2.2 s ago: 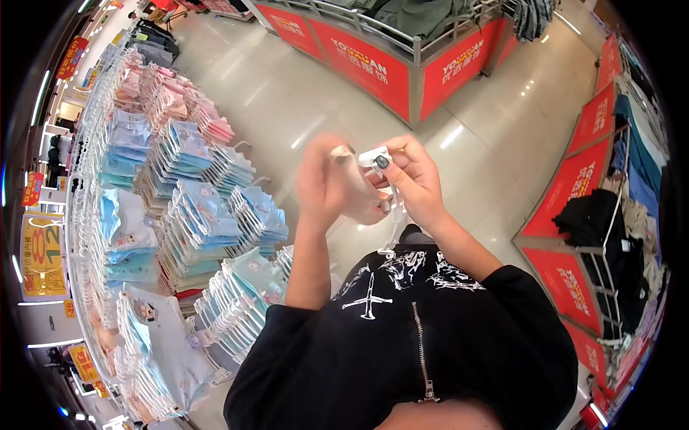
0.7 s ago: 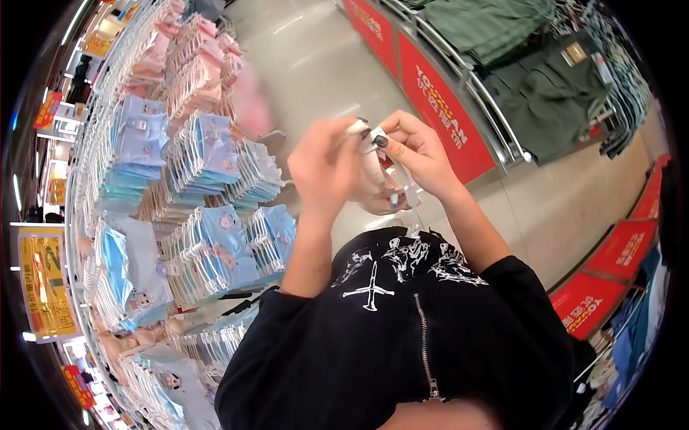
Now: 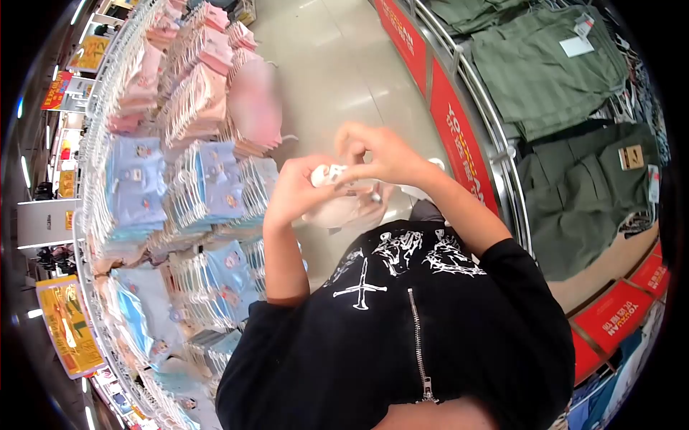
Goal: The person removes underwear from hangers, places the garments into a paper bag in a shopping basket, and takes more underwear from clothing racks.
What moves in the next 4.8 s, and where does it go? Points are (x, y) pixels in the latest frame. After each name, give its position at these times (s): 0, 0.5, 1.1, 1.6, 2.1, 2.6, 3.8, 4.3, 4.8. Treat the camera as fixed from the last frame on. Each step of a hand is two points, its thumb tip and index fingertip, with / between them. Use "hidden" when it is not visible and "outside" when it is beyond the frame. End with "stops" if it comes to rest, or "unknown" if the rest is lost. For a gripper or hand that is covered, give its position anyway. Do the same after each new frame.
peach bra top: (344, 207) (322, 112) (255, 71) (257, 44) outside outside outside outside outside
white clip hanger: (388, 185) (354, 89) (251, 52) (250, 35) outside outside outside outside outside
left hand: (341, 192)/(337, 173) (273, 83)/(267, 79) (205, 81)/(204, 80) (220, 61)/(223, 61) outside outside outside outside outside
right hand: (346, 175)/(342, 151) (384, 106)/(352, 95) (306, 47)/(302, 48) (289, 15)/(294, 15) outside outside outside outside outside

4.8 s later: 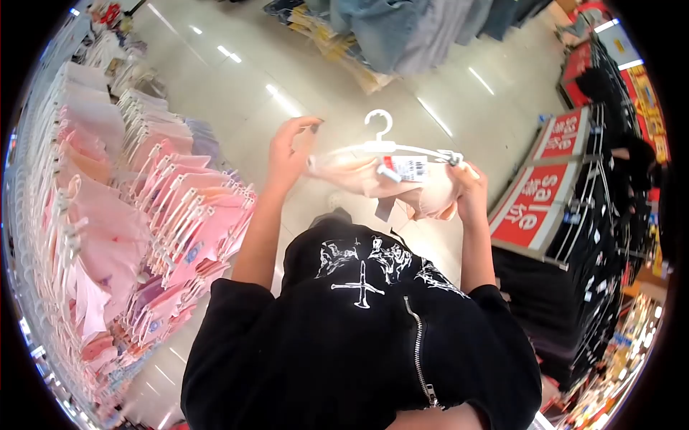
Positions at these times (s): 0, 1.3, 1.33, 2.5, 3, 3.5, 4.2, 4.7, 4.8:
peach bra top: (382, 181) (265, 43) (261, 43) (152, 36) (128, 45) (100, 75) (89, 128) (84, 133) (82, 135)
white clip hanger: (379, 146) (245, 35) (241, 37) (133, 37) (113, 56) (96, 80) (87, 125) (81, 139) (80, 140)
gray shopping basket with blue handle: hidden hidden hidden (112, 189) (112, 189) (112, 189) (104, 196) (113, 207) (112, 208)
left hand: (315, 129)/(316, 122) (222, 67)/(222, 74) (218, 68)/(219, 75) (125, 53)/(127, 56) (108, 70)/(110, 72) (90, 94)/(91, 97) (61, 146)/(56, 151) (66, 170)/(67, 172) (65, 173)/(66, 175)
right hand: (452, 164)/(450, 162) (284, 8)/(282, 10) (281, 9)/(280, 11) (170, 23)/(171, 24) (138, 29)/(136, 36) (108, 64)/(102, 64) (90, 112)/(93, 111) (86, 124)/(87, 124) (84, 126)/(85, 127)

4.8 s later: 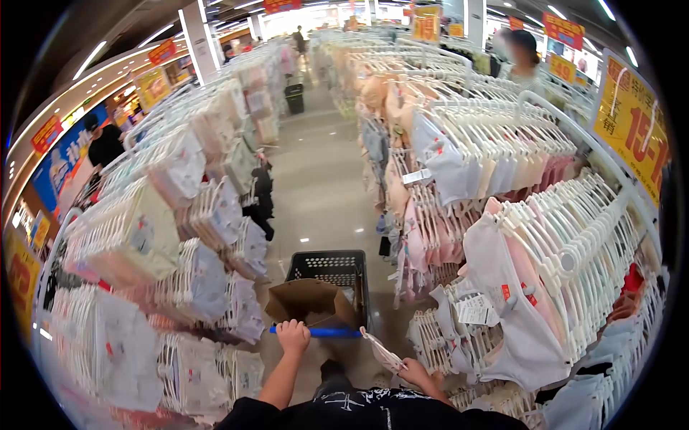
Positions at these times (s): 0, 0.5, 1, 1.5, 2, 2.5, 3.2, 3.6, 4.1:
peach bra top: (388, 357) (359, 315) (355, 266) (353, 230) (362, 208) (387, 192) (389, 179) stops
white clip hanger: (383, 347) (362, 306) (356, 256) (355, 216) (363, 194) (394, 177) (396, 162) stops
gray shopping basket with blue handle: (326, 290) (327, 249) (323, 228) (318, 208) (317, 193) (314, 181) (313, 175) stops
brown paper bag: (312, 302) (308, 250) (303, 224) (302, 198) (303, 180) (302, 164) stops
left hand: (303, 325)/(300, 325) (310, 254)/(306, 259) (309, 218)/(304, 224) (304, 191)/(299, 196) (304, 170)/(300, 174) (304, 153)/(300, 158) stops
right hand: (395, 372)/(400, 366) (367, 312)/(373, 314) (353, 260)/(359, 265) (353, 216)/(359, 217) (359, 189)/(365, 193) (384, 173)/(386, 175) (390, 155)/(396, 155) (388, 152)/(400, 147) (391, 151)/(404, 147)

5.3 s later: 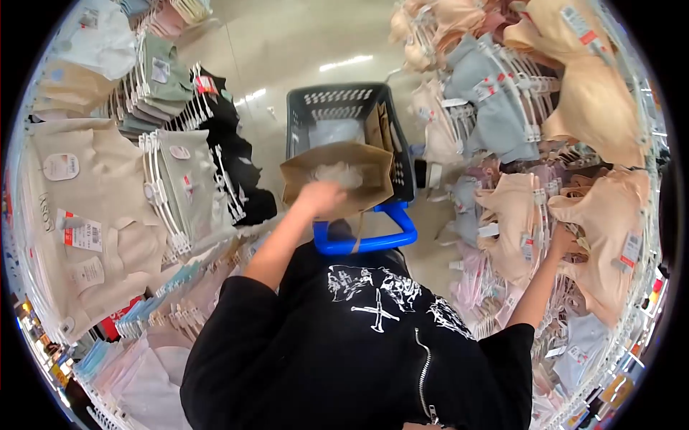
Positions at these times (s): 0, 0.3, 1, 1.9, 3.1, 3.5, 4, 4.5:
cream white bra top: (338, 174) (338, 174) hidden (271, 129) (271, 127) (271, 137) (273, 136) (270, 158)
white clip hanger: (273, 116) (273, 116) (273, 116) (273, 116) (282, 138) (280, 140) (281, 135) (274, 134)
left hand: (343, 196)/(336, 193) (333, 188)/(330, 191) (350, 173)/(348, 163) (220, 90)/(217, 99) (279, 128)/(272, 134) (277, 139)/(272, 145) (276, 130)/(268, 137) (273, 153)/(263, 156)
right hand: (560, 217)/(574, 232) (558, 219)/(577, 224) (560, 228)/(565, 234) (558, 224)/(568, 230) (563, 231)/(570, 238) stops

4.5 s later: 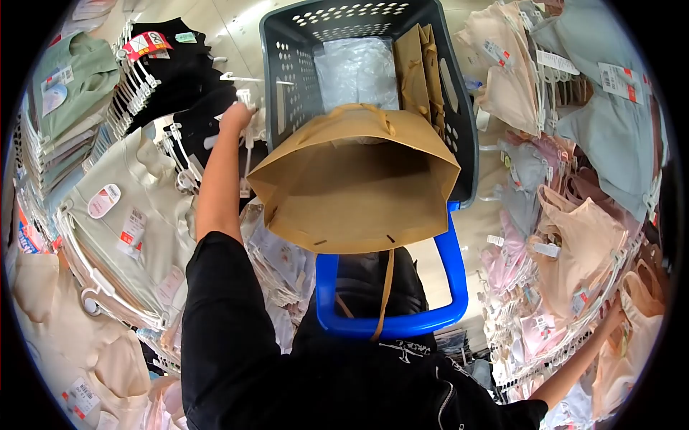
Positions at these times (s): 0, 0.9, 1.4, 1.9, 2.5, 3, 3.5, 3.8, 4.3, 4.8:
cream white bra top: (252, 120) hidden outside (483, 426) (475, 416) (466, 408) (451, 412) (449, 411) (443, 409) (433, 410)
white clip hanger: (253, 82) hidden outside outside (492, 419) (481, 412) (463, 416) (458, 414) (452, 405) (450, 407)
right hand: (619, 292)/(618, 295) (596, 309)/(605, 317) (485, 425)/(508, 421) (471, 414)/(475, 412) (462, 412)/(465, 410) (453, 404)/(452, 401) (436, 406)/(436, 407) (435, 407)/(435, 406) (431, 414)/(431, 412) (431, 412)/(431, 410)

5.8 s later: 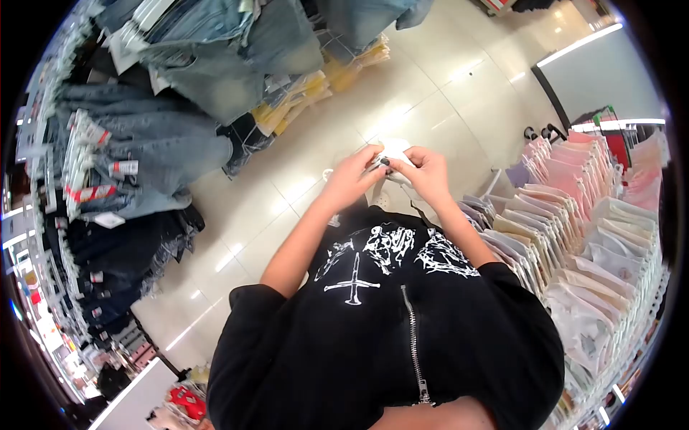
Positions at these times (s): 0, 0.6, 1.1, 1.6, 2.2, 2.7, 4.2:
cream white bra top: (394, 167) (410, 39) (452, 35) (490, 150) (480, 221) (489, 268) (530, 74)
white clip hanger: (350, 181) (356, 19) (414, 8) (472, 98) (469, 167) (497, 226) (530, 54)
left hand: (384, 172)/(380, 154) (394, 19)/(395, 20) (443, 17)/(449, 20) (505, 128)/(505, 132) (504, 205)/(504, 202) (478, 252)/(493, 250) (497, 59)/(498, 57)
right hand: (391, 162)/(395, 162) (421, 32)/(423, 35) (471, 32)/(471, 34) (519, 151)/(519, 145) (490, 219)/(491, 217) (499, 280)/(498, 280) (564, 94)/(561, 95)

